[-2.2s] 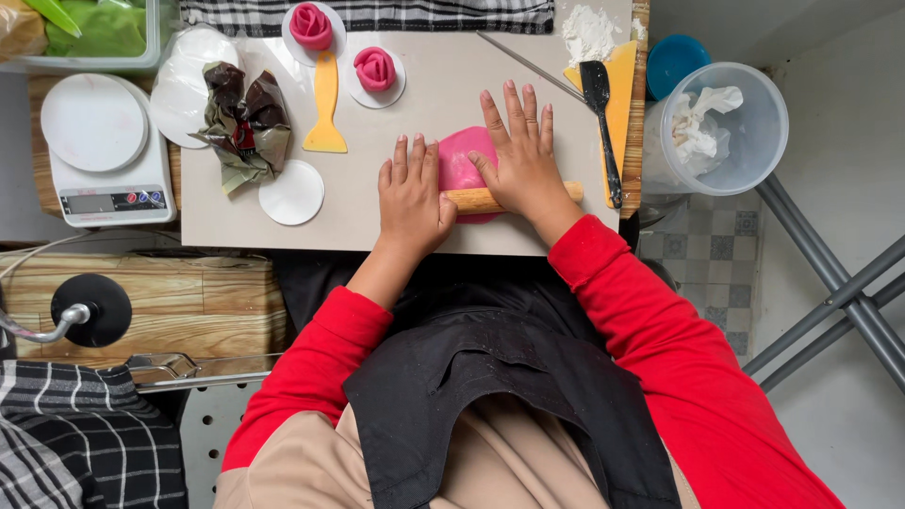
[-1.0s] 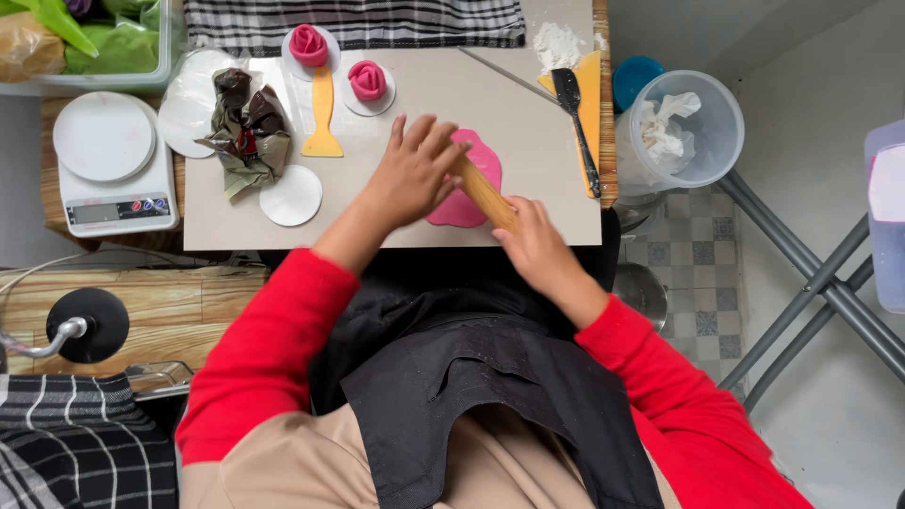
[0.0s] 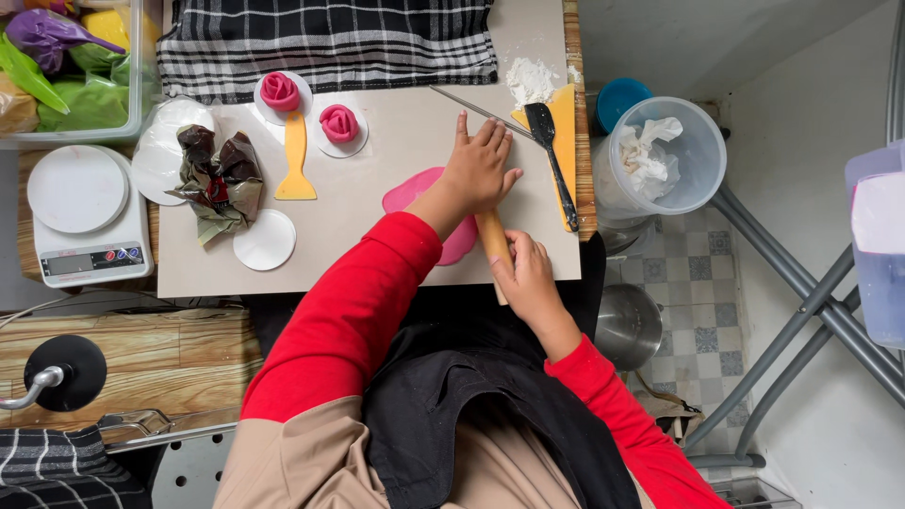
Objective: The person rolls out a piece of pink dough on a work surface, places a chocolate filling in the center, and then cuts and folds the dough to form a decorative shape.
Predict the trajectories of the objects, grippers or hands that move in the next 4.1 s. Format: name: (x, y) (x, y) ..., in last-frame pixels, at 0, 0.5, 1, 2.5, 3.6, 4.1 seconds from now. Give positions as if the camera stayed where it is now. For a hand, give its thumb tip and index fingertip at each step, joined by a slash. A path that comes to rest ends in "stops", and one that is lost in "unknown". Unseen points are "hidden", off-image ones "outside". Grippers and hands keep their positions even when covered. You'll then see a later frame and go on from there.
wooden rolling pin: (491, 235) (451, 210) (457, 197) (419, 199) (403, 171) (445, 191)
left hand: (523, 170)/(510, 136) (430, 184)/(420, 142) (433, 147)/(417, 119) (396, 220)/(371, 212) (362, 179)/(344, 178) (421, 169)/(402, 143)
right hand: (492, 258)/(505, 237) (472, 245)/(468, 202) (470, 224)/(478, 180) (437, 187)/(451, 159) (429, 172)/(431, 136) (461, 221)/(480, 197)

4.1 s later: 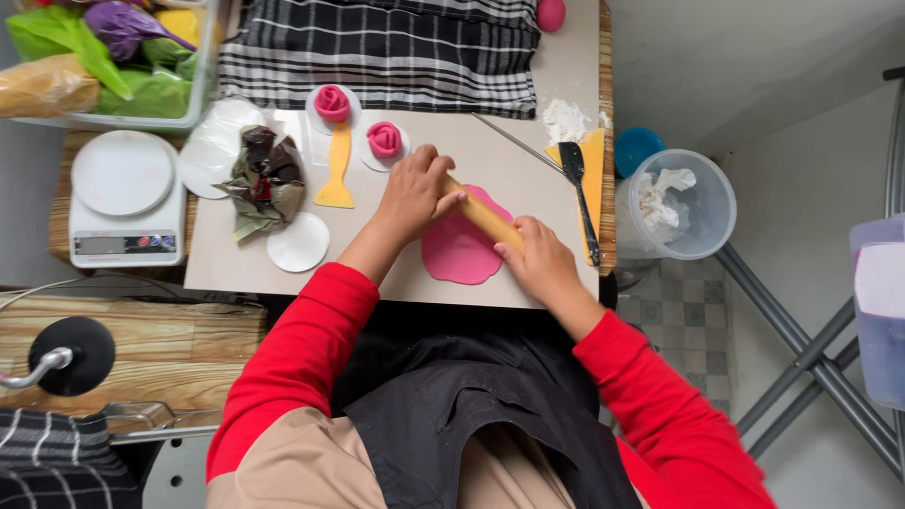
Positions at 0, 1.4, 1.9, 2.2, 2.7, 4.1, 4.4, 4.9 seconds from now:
wooden rolling pin: (484, 218) (484, 234) (489, 236) (495, 242) (508, 250) (459, 266) (455, 277) (469, 278)
left hand: (465, 195)/(448, 168) (470, 272)/(450, 226) (475, 279)/(457, 234) (479, 289)/(471, 243) (486, 305)/(494, 258) (421, 252)/(421, 212) (423, 277)/(421, 239) (433, 260)/(446, 242)
right hand: (496, 248)/(515, 227) (466, 182)/(450, 143) (447, 215)/(427, 151) (454, 221)/(436, 160) (476, 242)/(459, 177) (471, 238)/(492, 189) (467, 266)/(488, 210) (487, 312)/(488, 257)

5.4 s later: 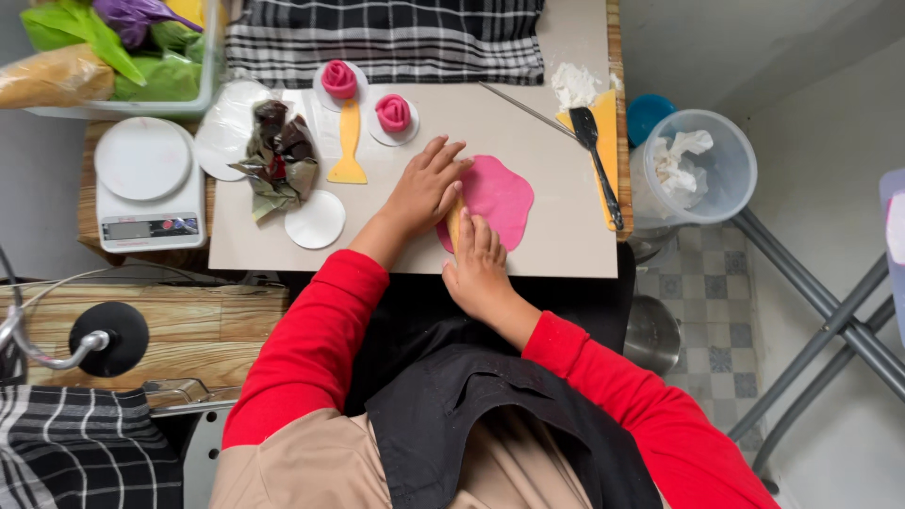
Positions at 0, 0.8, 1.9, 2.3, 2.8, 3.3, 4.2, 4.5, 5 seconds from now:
wooden rolling pin: (457, 223) (458, 158) (517, 124) stops
chocolate filling pouch: (277, 158) (277, 158) (277, 158) (277, 158) (277, 158) (277, 158) (277, 158) (271, 141) (294, 133)
left hand: (458, 184)/(471, 163) (420, 210)/(414, 160) (452, 238)/(438, 186) (456, 245)/(431, 188) (465, 285)/(442, 220) (466, 296)/(454, 228) (400, 207)/(354, 169) (299, 152)/(234, 134) (296, 149)/(266, 147)
right hand: (446, 266)/(465, 209) (500, 215)/(473, 167) (502, 197)/(501, 165) (501, 196)/(502, 164) (502, 193)/(504, 163) (502, 195)/(505, 163) (511, 186)/(510, 164) (514, 183)/(514, 163) (516, 182)/(517, 163)

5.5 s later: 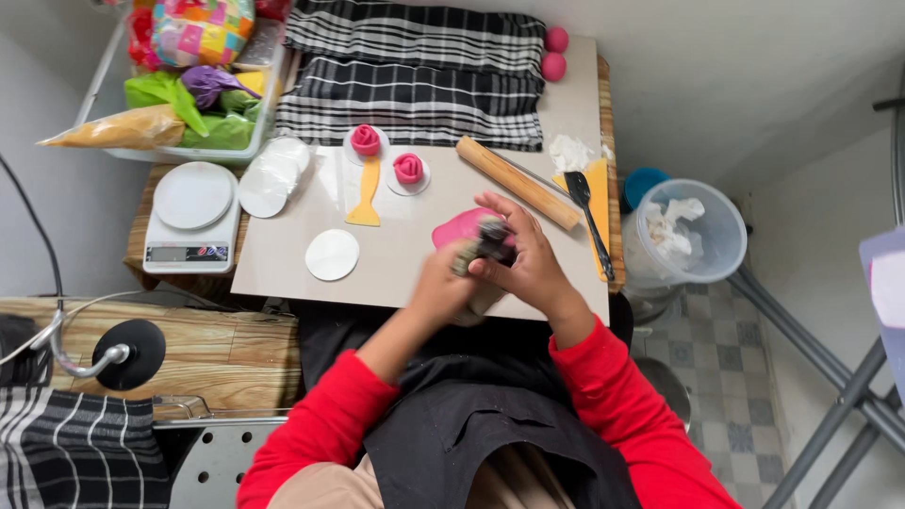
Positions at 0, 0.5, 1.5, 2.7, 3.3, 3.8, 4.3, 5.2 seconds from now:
chocolate filling pouch: (484, 252) (548, 290) (548, 281) stops
left hand: (490, 265)/(488, 253) (511, 280)/(508, 258) (394, 228)/(402, 223) stops
right hand: (466, 275)/(486, 197) (532, 256)/(551, 243) (503, 253)/(493, 243) (506, 248)/(508, 246) (510, 254)/(514, 256) (501, 254)/(502, 255) (503, 255)/(504, 255) (509, 256)/(513, 259)

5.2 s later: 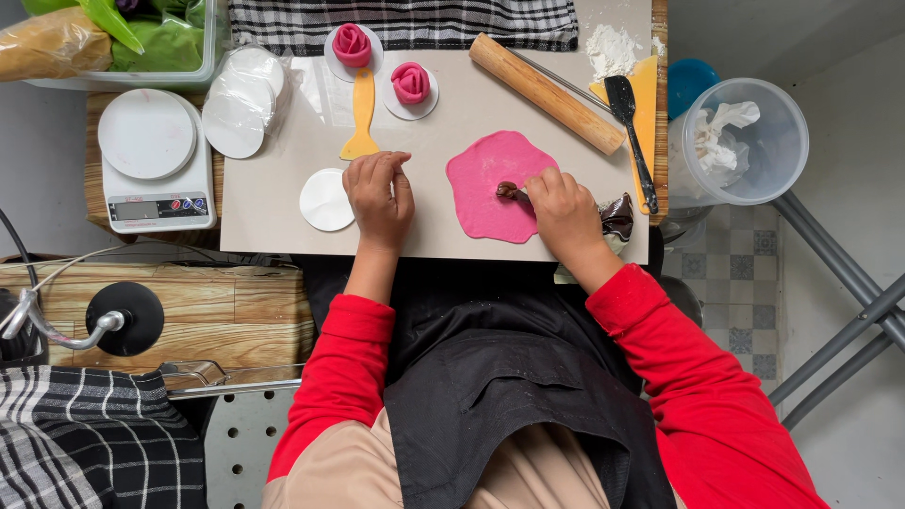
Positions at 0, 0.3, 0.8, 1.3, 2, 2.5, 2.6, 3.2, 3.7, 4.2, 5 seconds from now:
chocolate filling pouch: (583, 221) (584, 220) (582, 219) (579, 221) (577, 229) (609, 239) (610, 240) (489, 232) (229, 112) (272, 133) (271, 150)
left hand: (392, 166)/(408, 158) (393, 164)/(407, 157) (394, 165)/(408, 157) (392, 166)/(405, 158) (390, 166)/(404, 159) (393, 169)/(404, 163) (400, 170)/(407, 162) (499, 235)/(491, 202) (230, 113)/(216, 118) (285, 146)/(264, 147) (387, 154)/(357, 128)
right hand: (534, 190)/(539, 193) (530, 207)/(535, 185) (534, 200)/(534, 186) (547, 180)/(546, 181) (556, 190)/(555, 175) (659, 187)/(655, 171) (672, 198)/(666, 175) (497, 219)/(525, 130) (589, 191)/(595, 174) (580, 192)/(586, 177) (587, 188)/(587, 188)

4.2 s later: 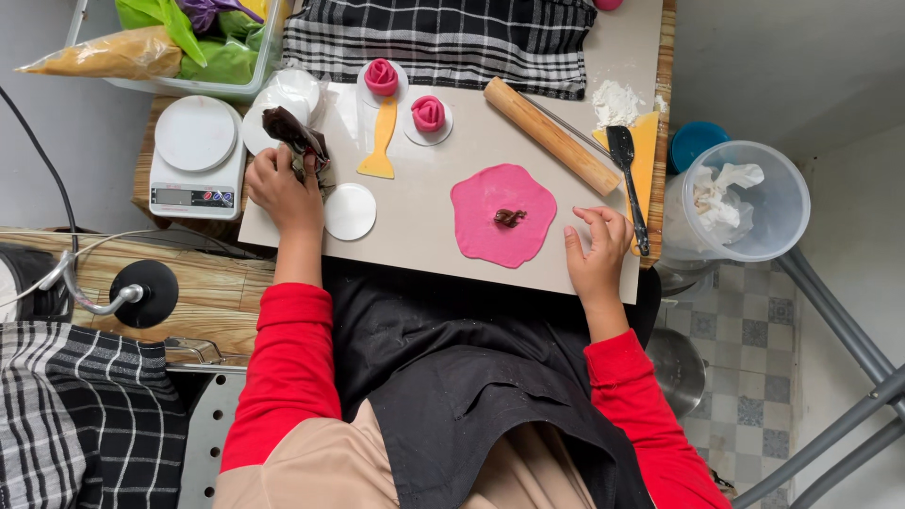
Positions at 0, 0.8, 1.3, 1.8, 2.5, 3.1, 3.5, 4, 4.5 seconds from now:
small yellow scraper with handle: (380, 140) (380, 140) (392, 148) (384, 161) (380, 162) (444, 157) (541, 192) (516, 178) (546, 196)
left hand: (308, 157)/(290, 155) (395, 173)/(371, 147) (387, 162)/(369, 156) (392, 178)/(371, 180) (387, 181)/(373, 183) (440, 180)/(428, 179) (498, 187)/(502, 178) (433, 159)/(444, 159) (429, 158)/(440, 157)
right hand: (567, 226)/(574, 213) (573, 222)/(575, 223) (593, 225)/(585, 219) (524, 202)/(515, 204) (533, 188)/(517, 199) (550, 209)/(554, 217) (558, 183)/(547, 172) (519, 174)/(528, 163) (557, 179)/(561, 172)

